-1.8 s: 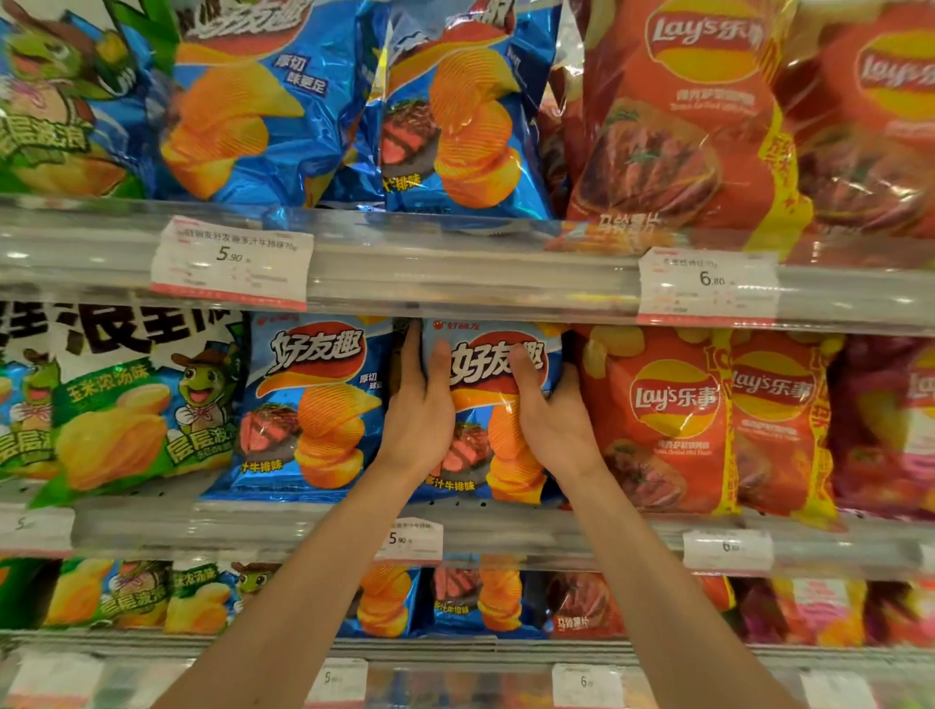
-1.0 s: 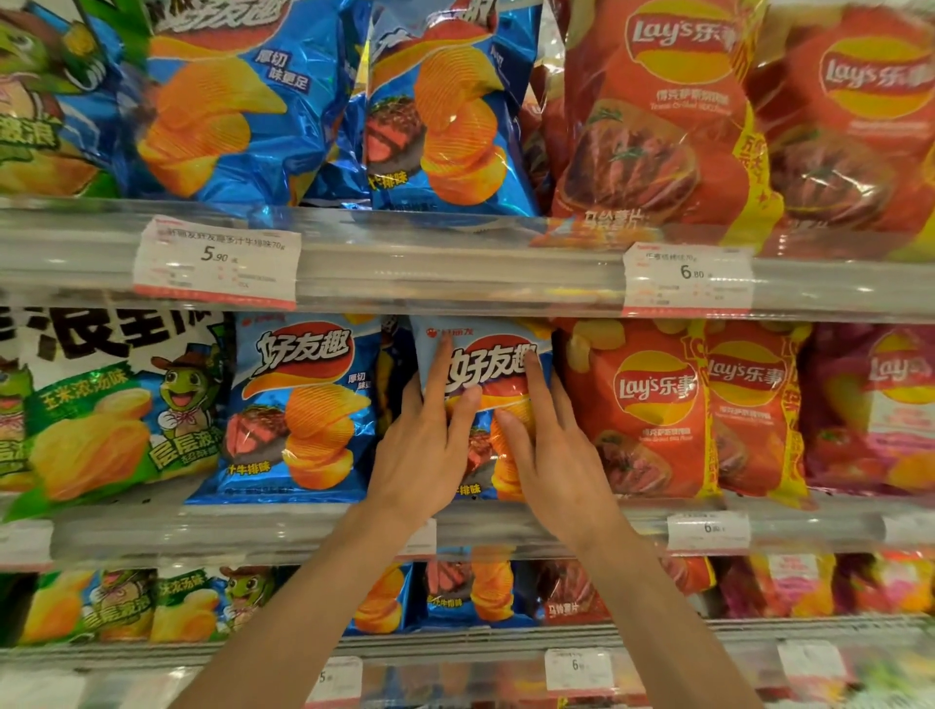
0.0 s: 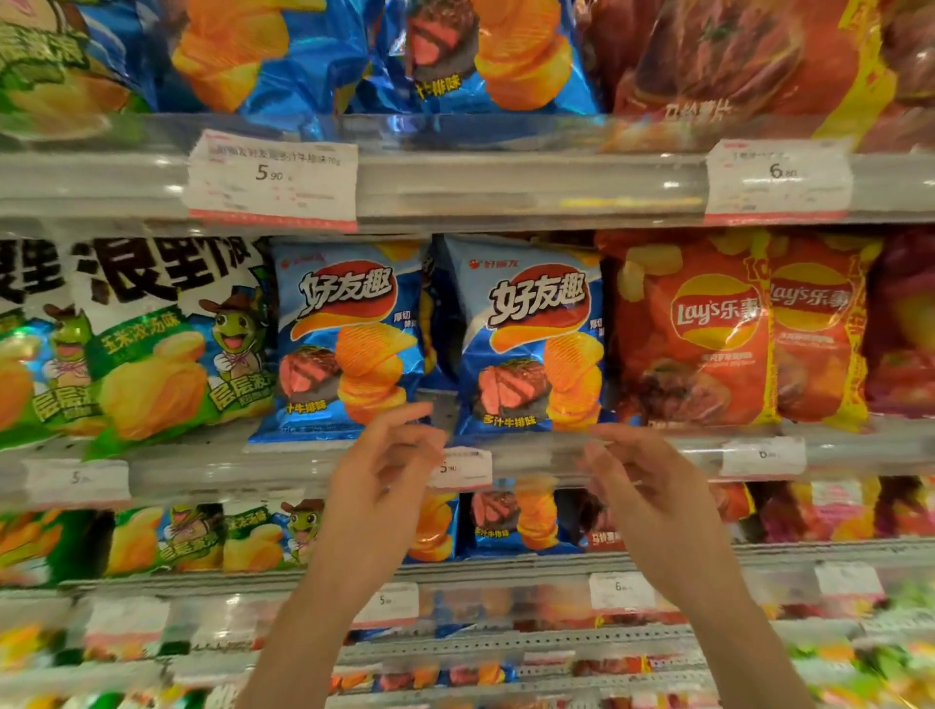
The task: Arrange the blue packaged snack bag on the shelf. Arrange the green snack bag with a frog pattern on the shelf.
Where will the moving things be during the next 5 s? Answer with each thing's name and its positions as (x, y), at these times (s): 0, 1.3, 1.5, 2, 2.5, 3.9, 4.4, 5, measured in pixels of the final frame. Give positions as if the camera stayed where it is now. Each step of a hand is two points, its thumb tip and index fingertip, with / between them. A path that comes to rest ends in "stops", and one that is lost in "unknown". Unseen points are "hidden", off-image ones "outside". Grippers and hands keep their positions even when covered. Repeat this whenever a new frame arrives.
blue steak-flavor chip bag: (348, 339) (369, 348) (369, 348) (355, 349) (372, 348) (338, 344) stops
left hand: (434, 439)/(435, 410) (334, 299)/(312, 279) (324, 287)/(309, 275) (324, 302)/(303, 246) (336, 299)/(316, 248) (241, 386)/(237, 319) (86, 458)/(117, 409) (49, 381)/(40, 344)
right hand: (597, 448)/(586, 437) (397, 293)/(433, 283) (390, 291)/(416, 285) (373, 304)/(398, 253) (384, 311)/(404, 266) (415, 379)/(441, 354) (338, 466)/(331, 454) (276, 408)/(265, 393)

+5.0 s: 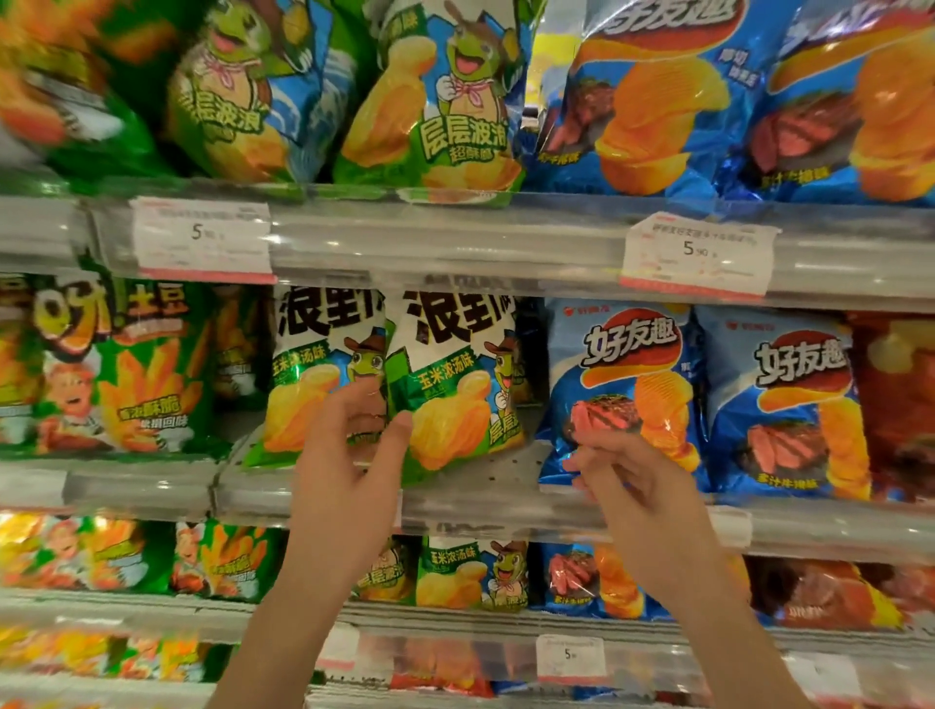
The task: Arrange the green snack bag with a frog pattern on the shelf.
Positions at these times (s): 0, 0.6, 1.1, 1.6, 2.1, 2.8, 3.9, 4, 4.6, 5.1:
green frog-pattern snack bag: (454, 380) (469, 381) (470, 383) (462, 395) (457, 393) (466, 388) (478, 389) stops
left hand: (403, 414)/(385, 378) (460, 330)/(406, 296) (454, 305)/(398, 299) (433, 304)/(390, 301) (417, 297)/(385, 291) (453, 335)/(423, 284) (409, 419)/(397, 381) (390, 438)/(388, 408) (259, 445)/(269, 422) (281, 344)/(266, 315)
right hand: (582, 454)/(570, 438) (501, 342)/(500, 342) (499, 328)/(526, 337) (496, 336)/(521, 357) (490, 328)/(514, 344) (482, 353)/(518, 297) (549, 438)/(551, 421) (542, 463)/(533, 458) (429, 501)/(417, 497) (310, 339)/(353, 322)

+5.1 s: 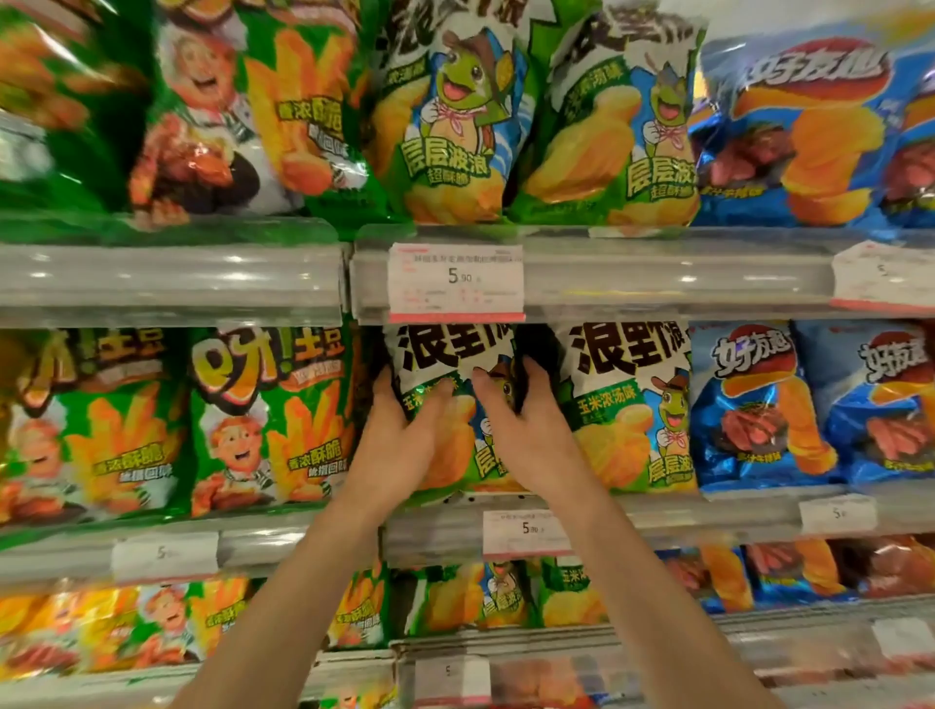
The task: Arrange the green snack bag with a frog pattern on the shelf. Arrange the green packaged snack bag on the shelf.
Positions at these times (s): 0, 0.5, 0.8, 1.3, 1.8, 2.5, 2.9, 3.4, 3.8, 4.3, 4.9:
green frog-pattern snack bag: (456, 409) (458, 412) (459, 412) (478, 410) (488, 408) (475, 410) stops
green chef-pattern snack bag: (272, 421) (272, 421) (272, 421) (272, 421) (272, 421) (272, 421) (272, 421) (272, 421) (272, 421) (286, 415) (290, 418)
left hand: (448, 378)/(407, 349) (446, 366)/(395, 343) (447, 364)/(380, 323) (513, 404)/(449, 321) (520, 404)/(457, 327) (397, 490)/(400, 457) (318, 547)/(322, 531) (223, 522)/(235, 501) (198, 456)/(161, 391) (249, 367)/(214, 332) (252, 377)/(227, 311)
right hand: (478, 372)/(500, 350) (485, 366)/(519, 350) (486, 362)/(527, 338) (562, 400)/(616, 330) (567, 398)/(626, 329) (525, 511)/(527, 488) (500, 593)/(489, 586) (454, 529)/(441, 524) (338, 453)/(346, 432) (295, 376)/(329, 361) (282, 389)/(343, 317)

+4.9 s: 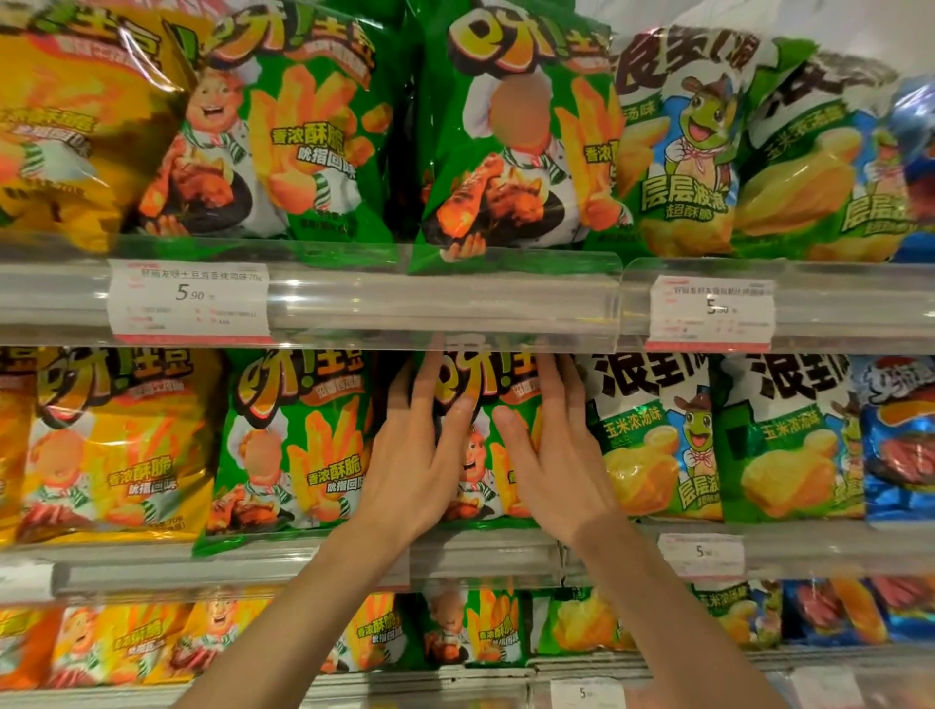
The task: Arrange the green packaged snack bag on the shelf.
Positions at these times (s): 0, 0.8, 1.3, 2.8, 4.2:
green chef-pattern snack bag: (292, 443) (292, 443) (292, 443) (319, 436) (316, 436)
left hand: (470, 397)/(445, 332) (450, 446)/(419, 381) (305, 537)/(315, 500) (263, 378)/(246, 347) (356, 432)/(337, 358)
right hand: (502, 410)/(539, 339) (547, 461)/(568, 409) (518, 570)/(511, 566) (341, 385)/(381, 378) (419, 416)/(478, 347)

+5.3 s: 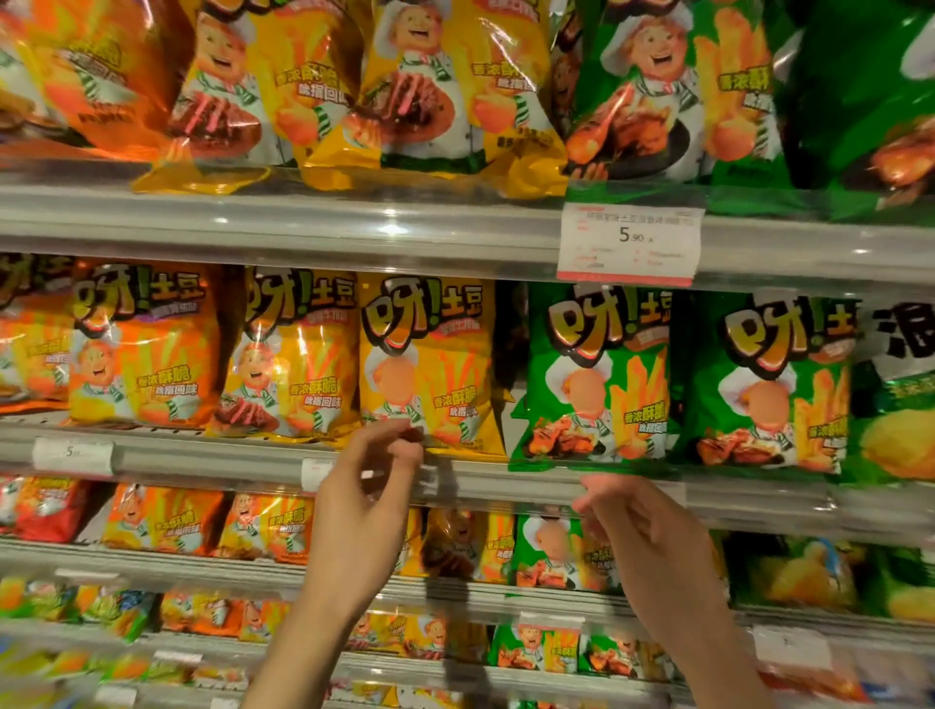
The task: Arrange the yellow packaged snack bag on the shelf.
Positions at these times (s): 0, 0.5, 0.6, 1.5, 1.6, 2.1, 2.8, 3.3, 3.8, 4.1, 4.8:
yellow chef-pattern snack bag: (289, 355) (289, 355) (289, 355) (289, 355) (289, 355) (289, 355) (289, 355) (289, 355) (288, 355) (309, 358) (307, 361)
left hand: (412, 441)/(414, 423) (403, 323)/(377, 322) (397, 310)/(388, 330) (402, 320)/(366, 274) (409, 328)/(387, 278) (417, 328)/(406, 282) (327, 442)/(337, 420) (201, 424)/(220, 414) (215, 335)/(207, 297) (256, 296)/(230, 268) (267, 331)/(234, 276)
right hand: (596, 497)/(580, 514) (457, 318)/(499, 316) (470, 303)/(510, 313) (478, 325)/(491, 299) (460, 355)/(462, 341) (458, 361)/(468, 349) (481, 476)/(483, 458) (360, 476)/(352, 464) (286, 333)/(334, 304) (290, 302)/(364, 278) (322, 335)/(340, 309)

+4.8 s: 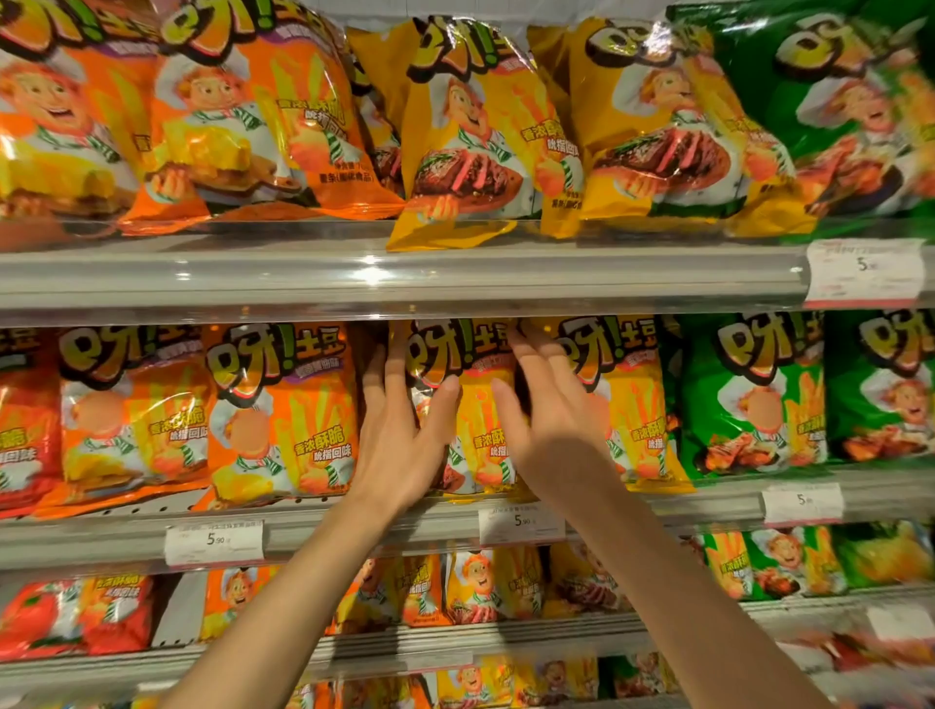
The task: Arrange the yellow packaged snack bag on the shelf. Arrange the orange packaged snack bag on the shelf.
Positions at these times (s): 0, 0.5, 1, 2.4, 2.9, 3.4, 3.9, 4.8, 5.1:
orange chef-pattern snack bag: (282, 415) (282, 415) (282, 415) (282, 415) (297, 409) (311, 408) stops
left hand: (452, 380)/(402, 327) (475, 389)/(427, 331) (479, 393)/(433, 336) (182, 431)/(174, 390) (254, 390)/(218, 364) (261, 356)/(235, 337) (262, 357)/(223, 320) (274, 362)/(236, 318) (280, 363)/(232, 320)
right hand: (508, 379)/(512, 351) (556, 403)/(591, 357) (550, 408)/(586, 355) (279, 413)/(305, 387) (308, 351)/(363, 344) (317, 342)/(367, 347) (345, 351)/(380, 351) (326, 356)/(385, 328) (331, 360)/(394, 346)

